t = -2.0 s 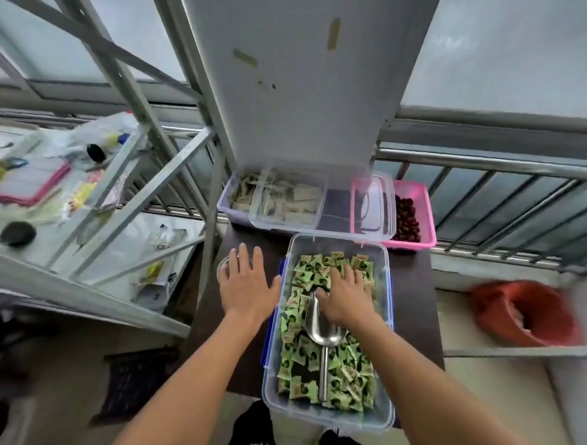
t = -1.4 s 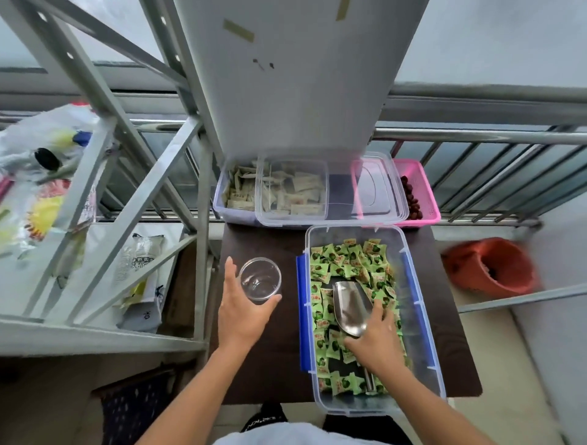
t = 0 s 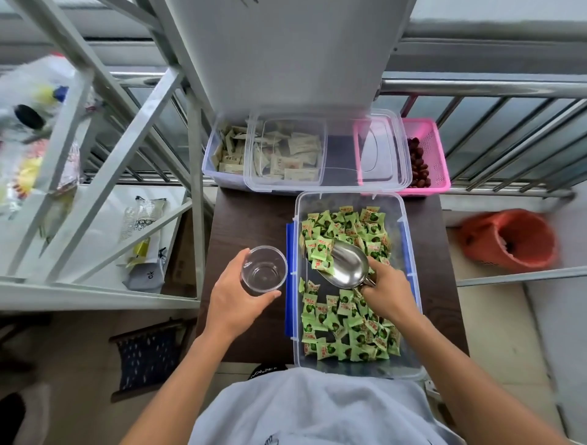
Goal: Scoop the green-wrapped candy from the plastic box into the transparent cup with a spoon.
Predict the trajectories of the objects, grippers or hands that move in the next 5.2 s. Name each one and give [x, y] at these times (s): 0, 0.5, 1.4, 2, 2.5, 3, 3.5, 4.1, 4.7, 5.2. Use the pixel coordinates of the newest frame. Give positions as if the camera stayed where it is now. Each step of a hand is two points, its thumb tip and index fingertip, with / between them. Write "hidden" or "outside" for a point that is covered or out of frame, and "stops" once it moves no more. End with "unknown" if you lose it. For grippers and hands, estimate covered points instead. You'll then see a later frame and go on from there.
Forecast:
transparent plastic cup: [264, 271] [269, 271] [270, 271] [267, 269] [267, 267] [265, 270] [267, 267] [269, 265] [265, 267] [261, 258]
metal scoop: [347, 266] [352, 264] [310, 266] [316, 271] [358, 270] [348, 252] [352, 248] [330, 254] [319, 246] [343, 275]
scoopful of green-wrapped candies: [320, 254] [320, 252] [284, 273] [263, 273] [267, 272] [266, 276] [267, 273] [267, 271] hidden hidden
right hand: [370, 290]/[356, 258] [379, 289]/[361, 250] [344, 274]/[334, 257] [353, 279]/[356, 285] [387, 287]/[392, 301] [368, 273]/[369, 285] [371, 269]/[365, 275] [370, 266]/[363, 268] [361, 251]/[354, 250] [366, 278]/[366, 283]

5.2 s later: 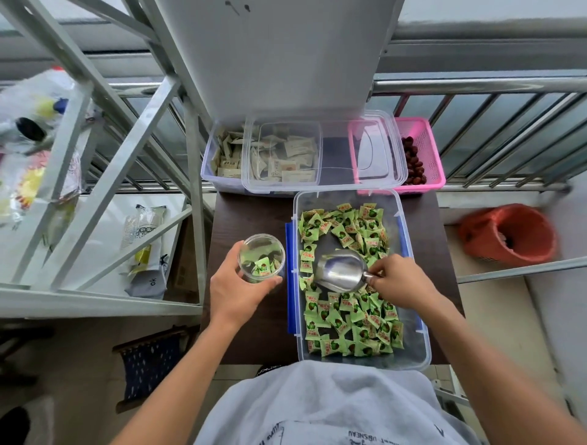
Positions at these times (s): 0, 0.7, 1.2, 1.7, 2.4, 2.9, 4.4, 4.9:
transparent plastic cup: [261, 259] [270, 260] [269, 262] [269, 264] [270, 265] [269, 265] [243, 247] [274, 253]
metal scoop: [343, 273] [332, 248] [332, 247] [333, 242] [331, 238] [342, 234] [356, 265] [360, 261]
left hand: [281, 283]/[253, 244] [288, 281]/[256, 243] [288, 283]/[256, 244] [287, 286]/[255, 245] [287, 288]/[258, 249] [288, 287]/[258, 248] [267, 260]/[230, 238] [291, 273]/[250, 237]
right hand: [367, 275]/[367, 280] [354, 263]/[351, 260] [354, 262]/[350, 262] [350, 265]/[343, 265] [349, 261]/[344, 257] [367, 258]/[360, 252] [380, 270]/[382, 278] [385, 279]/[388, 288]

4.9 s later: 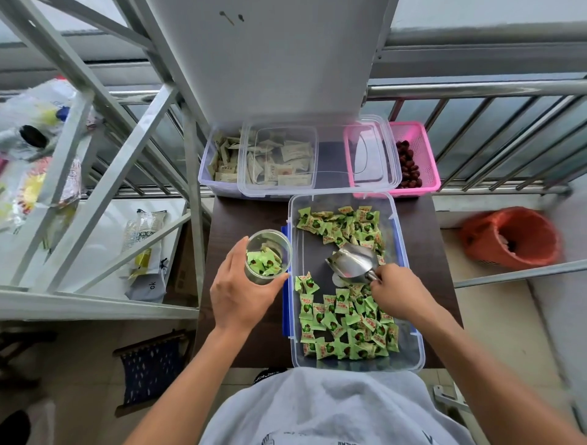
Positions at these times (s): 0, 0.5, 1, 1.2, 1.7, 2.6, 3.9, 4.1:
metal scoop: [354, 263] [338, 241] [341, 246] [342, 244] [331, 248] [311, 238] [336, 249] [329, 243]
left hand: [284, 275]/[244, 240] [283, 284]/[244, 247] [284, 281]/[245, 244] [283, 284]/[244, 245] [285, 287]/[248, 246] [282, 282]/[255, 248] [286, 274]/[249, 238] [285, 274]/[248, 239]
right hand: [379, 282]/[382, 291] [358, 261]/[357, 271] [364, 267]/[357, 266] [366, 268]/[358, 266] [371, 267]/[357, 260] [354, 242]/[349, 242] [360, 267]/[360, 280] [350, 261]/[350, 274]

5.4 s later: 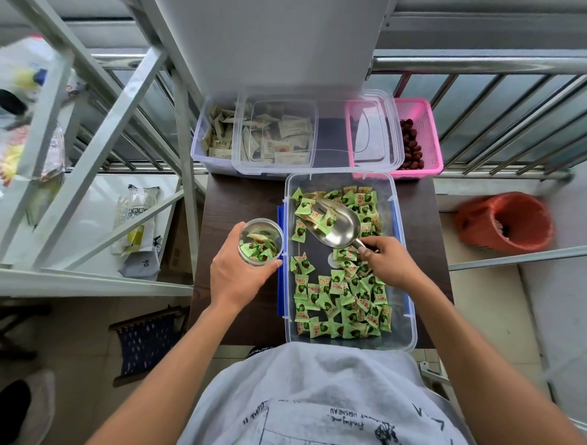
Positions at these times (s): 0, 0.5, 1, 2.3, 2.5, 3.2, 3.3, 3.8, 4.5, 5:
transparent plastic cup: [260, 242] [262, 243] [263, 242] [263, 245] [263, 245] [236, 232] [240, 235] [253, 238] stops
metal scoop: [336, 226] [343, 226] [315, 239] [308, 249] [309, 248] [346, 268] [337, 270] [322, 234] [319, 220] [337, 224]
left hand: [280, 260]/[244, 223] [282, 262]/[252, 225] [289, 259]/[261, 227] [287, 259]/[255, 227] [287, 260]/[251, 226] [255, 241]/[229, 217] [259, 243]/[233, 219] [274, 252]/[246, 221] [276, 250]/[245, 218] [278, 255]/[249, 221]
right hand: [360, 247]/[352, 249] [379, 243]/[369, 242] [356, 247]/[356, 259] [351, 245]/[365, 264] [350, 246]/[367, 265] [378, 274]/[384, 286] [368, 276]/[371, 290] [341, 256]/[344, 270] [336, 242]/[337, 243] [356, 250]/[352, 244]

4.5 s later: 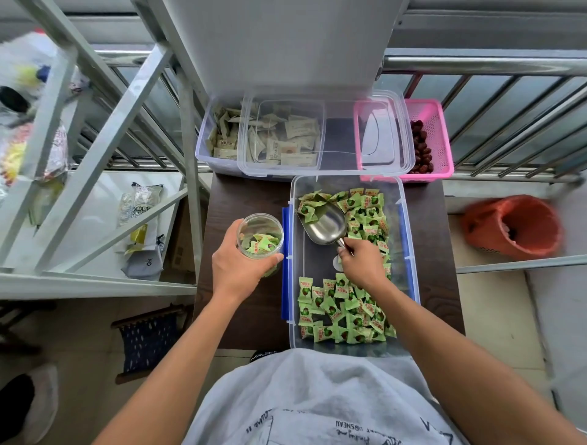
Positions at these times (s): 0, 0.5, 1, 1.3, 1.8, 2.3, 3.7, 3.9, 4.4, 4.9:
transparent plastic cup: [260, 240] [263, 241] [265, 245] [266, 246] [267, 246] [266, 249] [259, 246] [265, 250] stops
metal scoop: [326, 224] [343, 228] [352, 229] [346, 229] [333, 234] [312, 238] [359, 236] [359, 256] [339, 221] [334, 220]
left hand: [282, 256]/[250, 222] [284, 261]/[254, 225] [286, 266]/[256, 227] [287, 268]/[258, 229] [288, 267]/[262, 229] [289, 268]/[264, 228] [280, 264]/[248, 231] [286, 269]/[253, 232] [286, 273]/[258, 236] [286, 272]/[259, 234]
right hand: [343, 248]/[343, 248] [363, 256]/[358, 249] [375, 257]/[367, 253] [373, 258]/[366, 247] [369, 256]/[358, 245] [354, 249]/[353, 247] [380, 246]/[384, 261] [379, 259]/[393, 277] [351, 239]/[355, 256] [349, 239]/[345, 246]

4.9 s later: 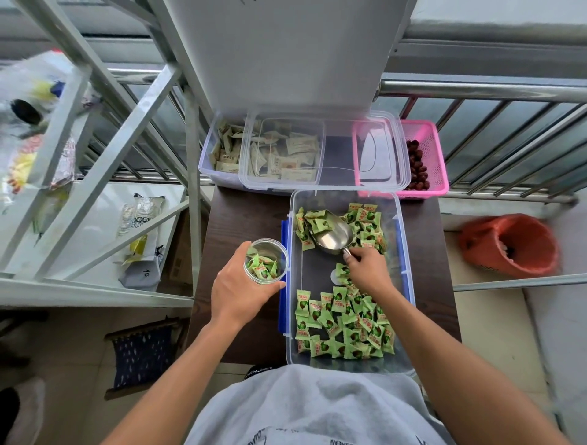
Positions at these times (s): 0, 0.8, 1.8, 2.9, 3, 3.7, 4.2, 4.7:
transparent plastic cup: [266, 261] [266, 261] [234, 252] [253, 256] [253, 254] [257, 254] [266, 259] [266, 259]
metal scoop: [332, 234] [327, 258] [353, 251] [326, 236] [325, 236] [341, 239] [312, 247] [302, 249]
left hand: [284, 284]/[259, 246] [288, 284]/[267, 251] [256, 261]/[220, 241] [276, 268]/[247, 247] [276, 266]/[246, 245] [279, 268]/[249, 241] [288, 281]/[261, 241] [286, 282]/[260, 243]
right hand: [347, 253]/[343, 260] [363, 274]/[355, 266] [373, 257]/[371, 261] [342, 259]/[338, 265] [343, 259]/[338, 266] [362, 268]/[352, 260] [358, 269]/[343, 251] [347, 270]/[331, 248]

